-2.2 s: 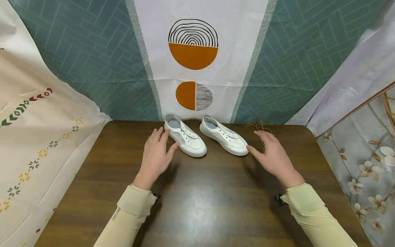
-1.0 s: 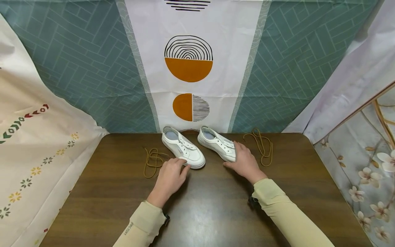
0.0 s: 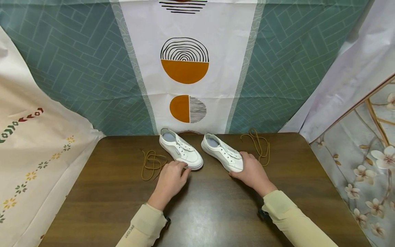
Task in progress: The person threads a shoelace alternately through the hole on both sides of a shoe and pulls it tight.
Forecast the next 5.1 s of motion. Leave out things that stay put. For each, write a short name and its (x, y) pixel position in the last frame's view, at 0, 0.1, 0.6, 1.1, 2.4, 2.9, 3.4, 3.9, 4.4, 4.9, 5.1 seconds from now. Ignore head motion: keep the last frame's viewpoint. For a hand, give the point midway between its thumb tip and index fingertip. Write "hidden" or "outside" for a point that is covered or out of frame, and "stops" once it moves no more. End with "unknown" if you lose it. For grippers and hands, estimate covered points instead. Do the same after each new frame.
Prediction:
brown shoelace: (259, 146) (259, 146) (259, 146) (258, 142) (229, 156) (211, 167) (210, 164) (205, 159) (205, 165) (197, 177) (201, 177)
left hand: (187, 168) (186, 168) (187, 165) (190, 165) (207, 159) (208, 168) (200, 162) (187, 164) (191, 171) (205, 157) (207, 155)
right hand: (233, 164) (233, 165) (240, 157) (253, 154) (226, 159) (209, 167) (216, 167) (223, 161) (218, 158) (208, 169) (210, 170)

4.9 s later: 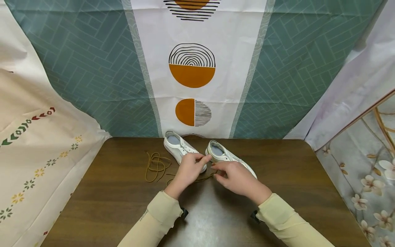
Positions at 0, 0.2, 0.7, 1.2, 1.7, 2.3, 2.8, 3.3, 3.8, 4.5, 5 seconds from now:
white sneaker: (230, 159) (230, 159) (234, 163) (234, 163) (228, 163) (228, 163) (230, 161) (232, 160) (237, 166) stops
brown shoelace: (202, 178) (205, 178) (199, 182) (179, 181) (178, 181) (180, 181) (180, 181) (181, 181) (181, 181) (184, 180) (220, 179)
left hand: (209, 160) (211, 158) (208, 154) (219, 162) (222, 172) (223, 171) (226, 174) (230, 170) (235, 164) (236, 155) (229, 143)
right hand: (211, 172) (213, 173) (238, 170) (236, 173) (232, 173) (232, 173) (233, 169) (236, 169) (236, 161) (235, 165) (237, 164)

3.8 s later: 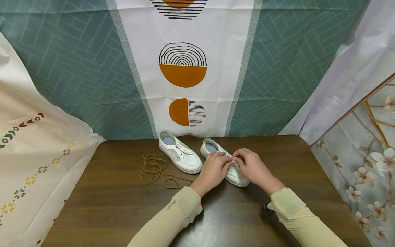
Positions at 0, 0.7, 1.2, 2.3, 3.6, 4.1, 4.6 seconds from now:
brown shoelace: (177, 182) (179, 181) (215, 179) (187, 180) (187, 180) (219, 176) (220, 176)
left hand: (231, 162) (231, 154) (223, 143) (230, 164) (232, 164) (217, 154) (215, 156)
right hand: (232, 159) (231, 164) (233, 163) (235, 161) (238, 159) (248, 147) (251, 140)

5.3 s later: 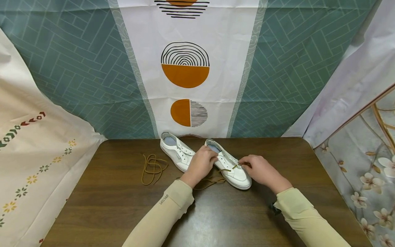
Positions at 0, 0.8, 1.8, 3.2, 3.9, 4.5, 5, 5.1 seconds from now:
brown shoelace: (218, 178) (221, 177) (224, 173) (233, 169) (232, 170) (231, 168) stops
left hand: (216, 157) (216, 158) (216, 158) (216, 158) (218, 170) (196, 160) (184, 164) (183, 166)
right hand: (239, 165) (246, 151) (243, 164) (263, 146) (258, 147) (264, 145) (268, 139) (269, 138)

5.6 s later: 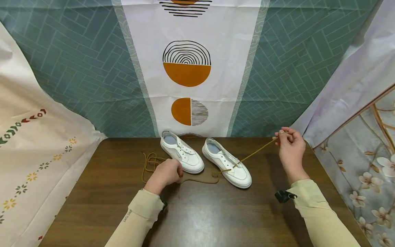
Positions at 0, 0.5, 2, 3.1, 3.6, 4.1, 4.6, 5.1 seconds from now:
left hand: (178, 179) (193, 162) (217, 147) (199, 135) (216, 153) (222, 165) (220, 168) (221, 171)
right hand: (280, 130) (276, 127) (229, 168) (232, 164) (232, 167) stops

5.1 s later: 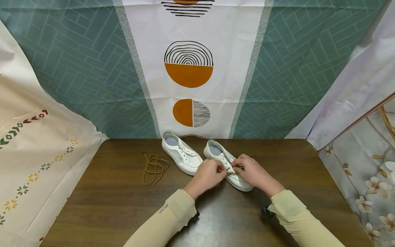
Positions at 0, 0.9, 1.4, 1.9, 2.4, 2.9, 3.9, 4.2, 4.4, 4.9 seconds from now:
left hand: (223, 173) (224, 173) (224, 160) (221, 161) stops
right hand: (231, 169) (230, 169) (230, 169) (236, 158) (242, 147) (240, 147) (237, 157) (241, 147) stops

